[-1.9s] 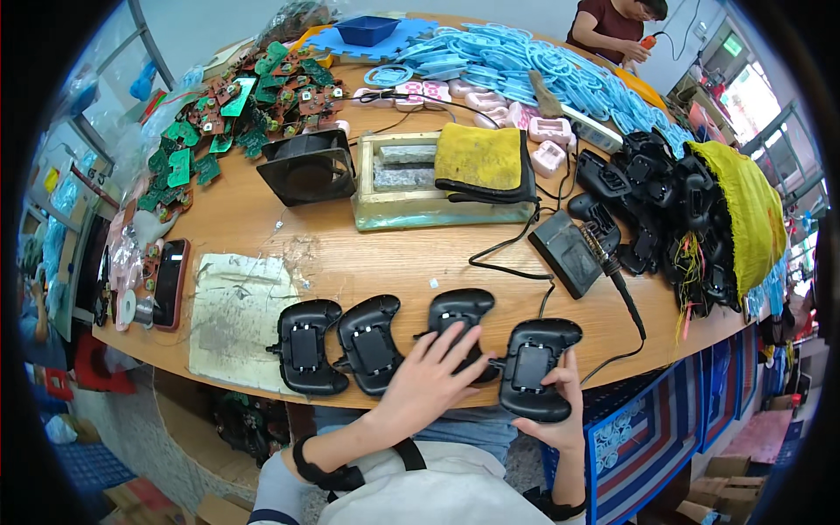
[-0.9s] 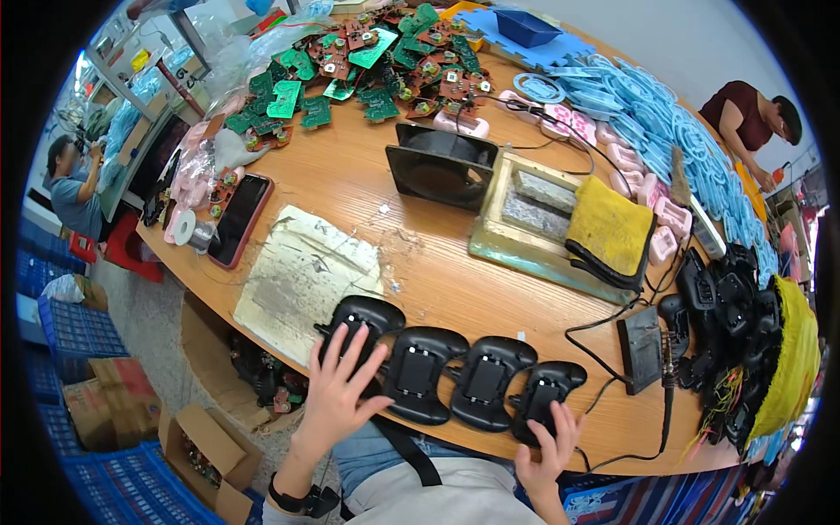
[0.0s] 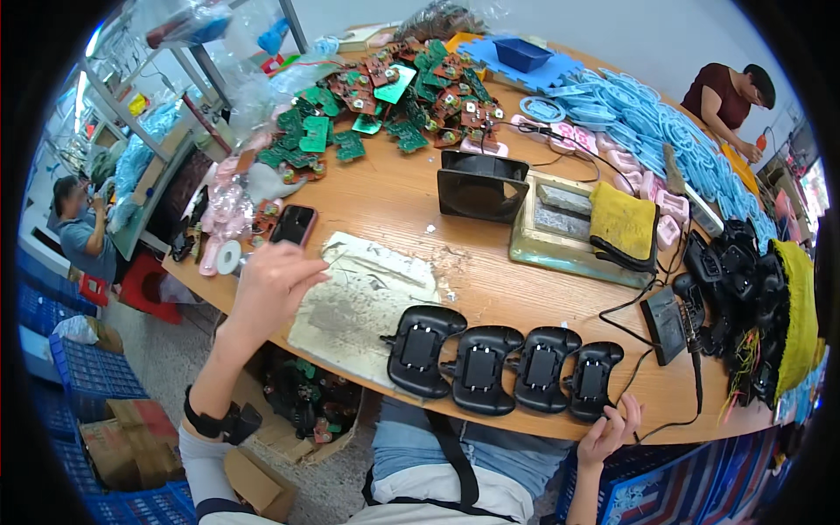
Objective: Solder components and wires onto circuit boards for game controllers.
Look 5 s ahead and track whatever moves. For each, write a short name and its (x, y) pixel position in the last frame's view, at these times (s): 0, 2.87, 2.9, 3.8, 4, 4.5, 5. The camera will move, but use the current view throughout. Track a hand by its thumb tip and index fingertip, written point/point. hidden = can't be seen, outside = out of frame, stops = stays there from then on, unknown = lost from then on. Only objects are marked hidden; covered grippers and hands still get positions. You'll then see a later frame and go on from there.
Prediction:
soldering iron: (694, 348) (538, 374) (546, 375) (455, 365) (453, 362) (450, 358) (448, 356)
solder wire: (333, 260) (416, 376) (416, 376) (404, 345) stops
left hand: (317, 281)/(320, 265) (394, 386)/(393, 379) (394, 386)/(394, 379) (394, 357)/(389, 352) stops
right hand: (603, 418)/(608, 410) (568, 380)/(567, 376) (575, 381)/(573, 377) (462, 396)/(484, 380) (462, 389)/(484, 376) stops

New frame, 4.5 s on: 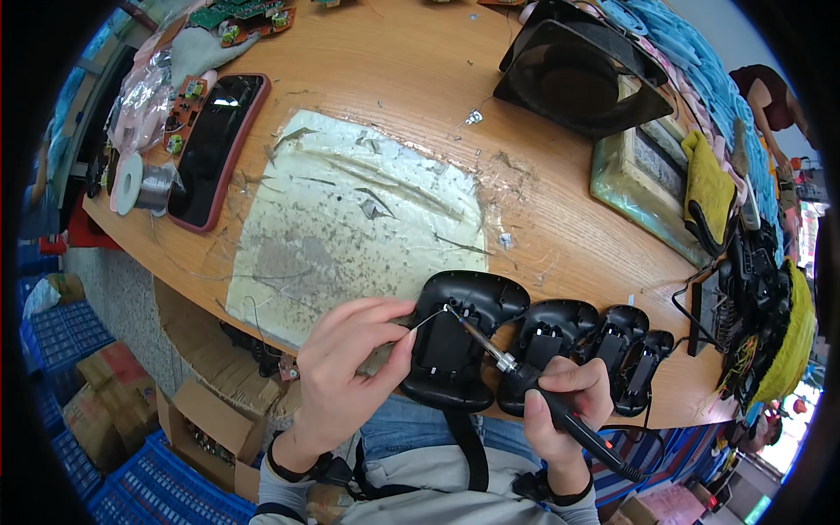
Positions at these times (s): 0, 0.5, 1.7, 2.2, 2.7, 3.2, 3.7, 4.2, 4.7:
soldering iron: (528, 381) (526, 380) (526, 437) (520, 434) (528, 442) (610, 413) (591, 399) stops
solder wire: (424, 322) (428, 320) (434, 375) (434, 375) (429, 375) (521, 342) (528, 332) stops
left hand: (403, 337)/(401, 333) (407, 334)/(402, 330) (407, 385)/(405, 379) (407, 384)/(405, 379) (407, 385)/(405, 381) (495, 350)/(499, 342) (500, 339)/(508, 336) stops
right hand: (519, 394)/(551, 380) (517, 395)/(549, 380) (514, 452)/(542, 438) (511, 449)/(535, 439) (519, 458)/(545, 445) (613, 425)/(630, 414) (587, 411)/(608, 399) stops

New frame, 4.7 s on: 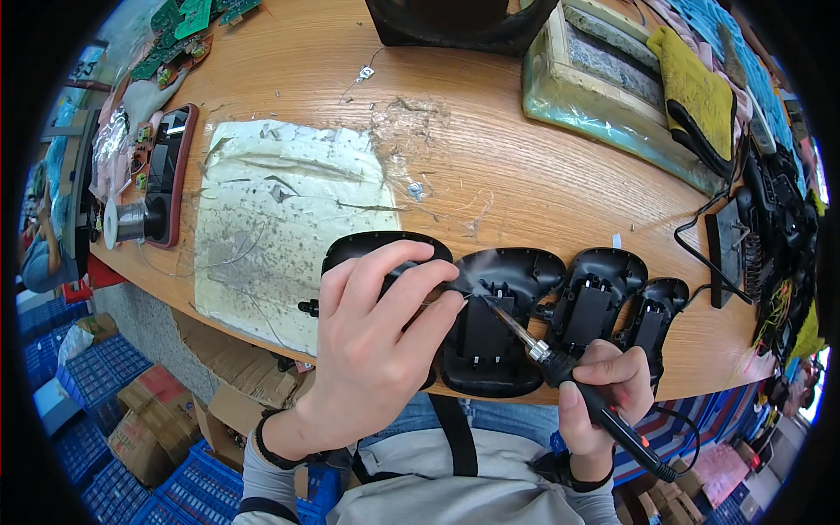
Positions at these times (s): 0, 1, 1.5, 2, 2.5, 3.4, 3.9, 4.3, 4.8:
soldering iron: (559, 369) (571, 423) (565, 422) (563, 424) (641, 418) (635, 359) (633, 359) (634, 369) (634, 417)
solder wire: (469, 297) (482, 363) (482, 361) (483, 360) (485, 329) (573, 286) (573, 285) (568, 283) (573, 352)
left hand: (438, 311)/(444, 301) (438, 374)/(457, 360) (444, 369)/(455, 361) (446, 369)/(460, 361) (455, 341)/(460, 329) (548, 292)/(553, 286) (547, 291)/(555, 282) (536, 290)/(548, 285) (539, 361)/(558, 347)
right hand: (554, 384)/(587, 367) (565, 438)/(593, 422) (560, 441)/(588, 425) (554, 445)/(585, 427) (644, 438)/(664, 421) (635, 372)/(654, 365) (633, 371)/(652, 364) (630, 385)/(653, 373) (630, 429)/(652, 416)

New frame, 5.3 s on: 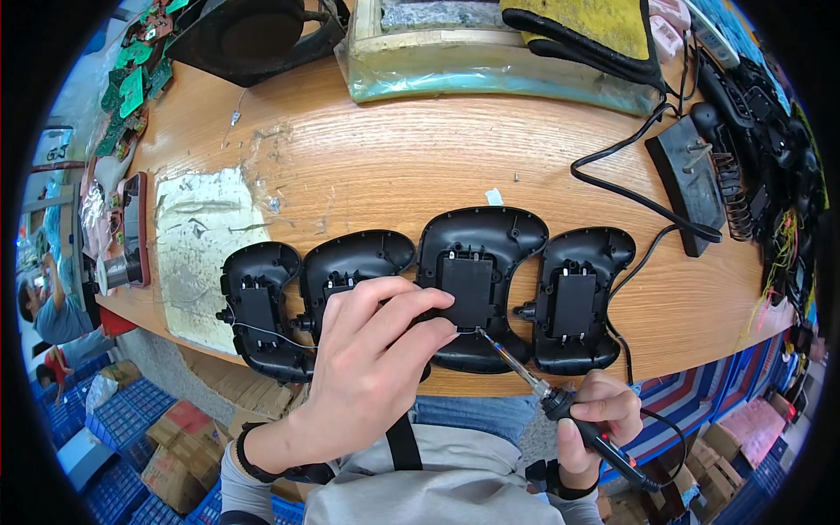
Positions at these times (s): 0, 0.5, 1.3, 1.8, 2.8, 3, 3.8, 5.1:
soldering iron: (559, 404) (556, 404) (644, 402) (656, 376) (654, 395) (654, 390) (658, 364) (657, 359)
solder wire: (466, 332) (466, 331) (469, 297) (127, 147) hidden hidden (558, 284) (548, 287)
left hand: (434, 344)/(438, 332) (433, 345)/(437, 333) (411, 304)/(424, 286) (99, 151)/(109, 129) unknown
right hand: (552, 422)/(582, 406) (549, 420)/(579, 408) (643, 420)/(667, 408) (668, 393)/(677, 382) (664, 404)/(673, 400) (668, 402)/(673, 393) (674, 377)/(681, 369) (665, 378)/(681, 357)

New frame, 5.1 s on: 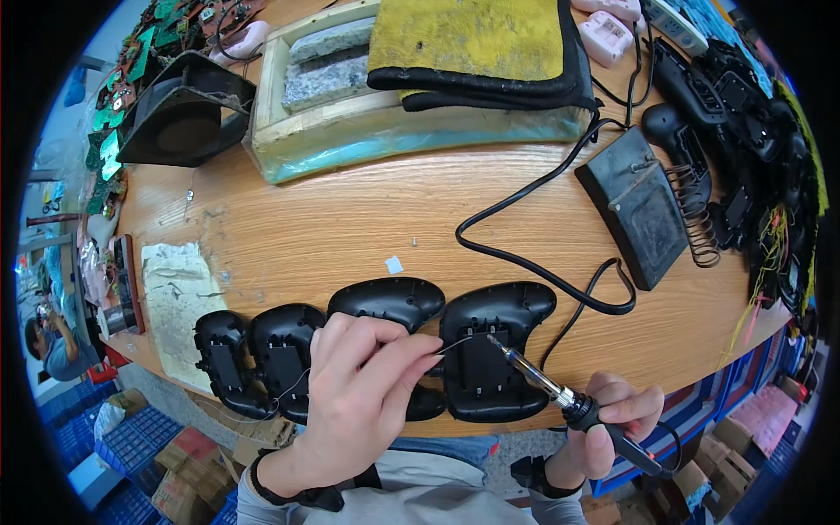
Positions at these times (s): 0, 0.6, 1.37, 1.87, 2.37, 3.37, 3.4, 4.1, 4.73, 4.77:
soldering iron: (581, 412) (582, 409) (564, 397) (563, 394) (565, 398) (578, 445) (577, 445) (570, 441) stops
solder wire: (455, 344) (465, 344) (459, 338) (458, 339) (458, 339) (489, 393) (489, 393) (492, 392) stops
right hand: (585, 434)/(615, 407) (587, 428)/(618, 404) (566, 412)/(590, 397) (563, 409)/(589, 395) (565, 413)/(595, 396) (576, 461)/(600, 445) (575, 460)/(599, 444) (569, 456)/(592, 443) stops

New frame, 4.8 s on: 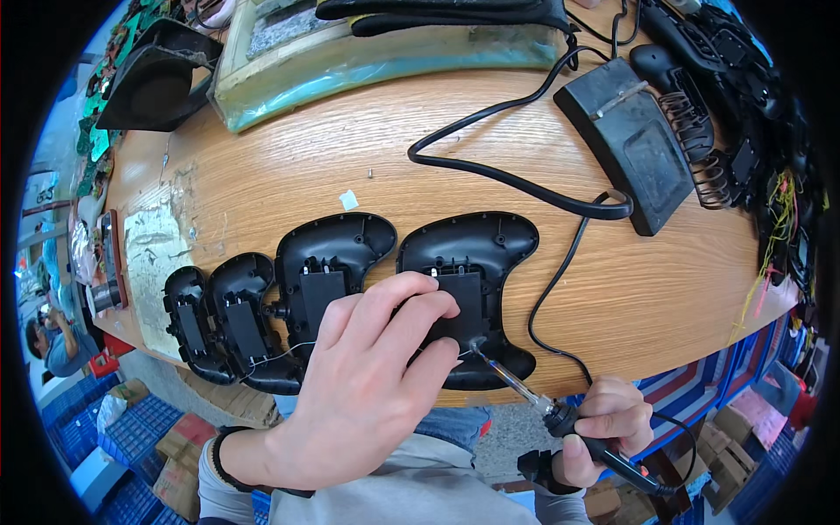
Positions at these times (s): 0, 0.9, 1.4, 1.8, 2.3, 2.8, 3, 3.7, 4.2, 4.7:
soldering iron: (562, 419) (610, 424) (603, 437) (592, 431) (569, 488) outside outside (207, 374) (202, 359) (201, 347)
solder wire: (466, 353) (90, 177) hidden hidden hidden (140, 257) stops
circuit board with wires: hidden hidden (118, 126) (115, 127) (102, 308) (122, 344) (122, 344) (133, 308) (144, 303) (152, 308)
left hand: (430, 372)/(439, 362) (84, 198)/(81, 202) (101, 170)/(98, 169) (129, 132)/(129, 110) (109, 290)/(114, 264) (146, 298)/(141, 273) (156, 270)/(139, 246) (179, 328)/(168, 322) (195, 333)/(182, 329) (191, 331)/(178, 326)
right hand: (561, 438)/(588, 424) (625, 444)/(639, 426) (624, 462)/(634, 448) (618, 467)/(624, 461) (599, 512)/(609, 506) unknown

